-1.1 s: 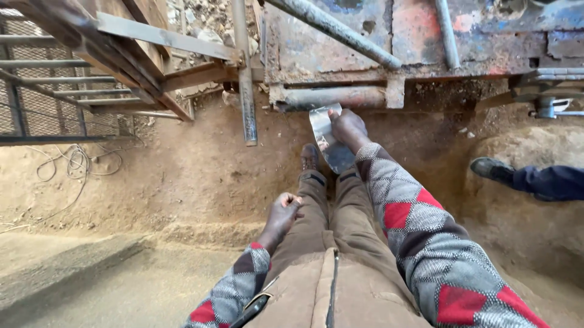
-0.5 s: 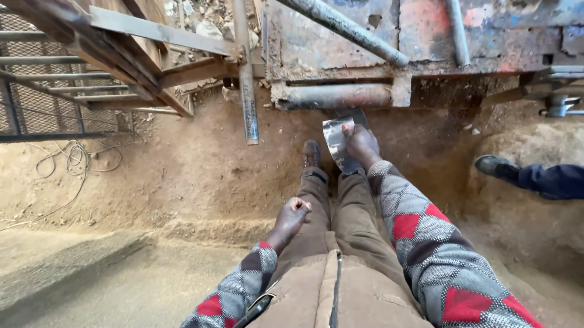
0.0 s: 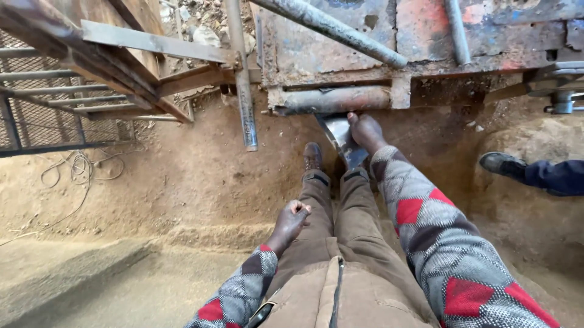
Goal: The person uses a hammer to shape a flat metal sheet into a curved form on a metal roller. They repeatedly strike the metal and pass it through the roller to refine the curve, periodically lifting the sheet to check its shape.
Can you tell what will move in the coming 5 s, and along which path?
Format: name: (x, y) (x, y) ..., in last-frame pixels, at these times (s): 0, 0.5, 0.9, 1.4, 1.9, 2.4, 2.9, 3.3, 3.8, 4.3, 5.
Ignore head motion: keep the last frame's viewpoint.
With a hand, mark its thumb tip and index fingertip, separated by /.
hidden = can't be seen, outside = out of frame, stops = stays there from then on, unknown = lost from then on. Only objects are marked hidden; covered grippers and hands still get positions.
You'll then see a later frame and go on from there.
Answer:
curved sheet metal band: (340, 139) (352, 134) (352, 153) (363, 187) (383, 205) (347, 207) (340, 215) (360, 244) (353, 233) (352, 232) (332, 188)
left hand: (310, 207)/(308, 210) (317, 123)/(305, 127) (335, 136)/(332, 141) (316, 170)/(311, 169) (315, 202)/(307, 180) (300, 213)/(299, 209) (280, 221)/(278, 206) (304, 237)/(308, 217) (302, 246)/(307, 214) (300, 242)/(304, 214) (296, 219)/(293, 211)
right hand: (351, 114)/(356, 126) (359, 120)/(364, 113) (353, 117)/(370, 103) (404, 164)/(397, 141) (448, 194)/(452, 168) (418, 213)/(417, 173) (445, 251)/(418, 203) (397, 196)/(383, 208) (389, 179)/(381, 199) (378, 173)/(372, 199) (406, 230)/(417, 208)

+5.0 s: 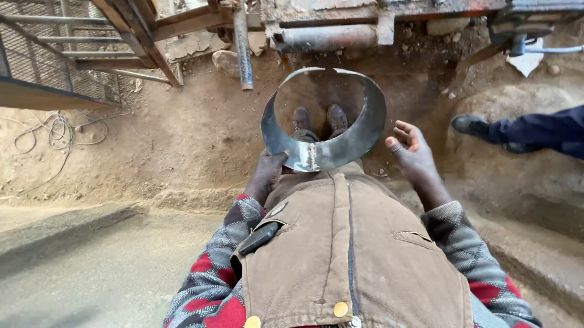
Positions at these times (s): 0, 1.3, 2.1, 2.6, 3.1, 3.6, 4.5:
curved sheet metal band: (323, 122) (348, 110) (346, 104) (345, 115) (352, 94) (350, 84) (347, 79)
left hand: (290, 152)/(286, 146) (295, 133)/(293, 118) (288, 117)/(277, 100) (282, 89)/(307, 95) (284, 119)/(275, 113) (310, 119)/(305, 108) (307, 123)/(307, 125)
right hand: (389, 138)/(399, 122) (389, 136)/(398, 110) (387, 133)/(393, 106) (385, 143)/(392, 104) (385, 133)/(391, 108) (400, 125)/(393, 104) (400, 117)/(372, 110)

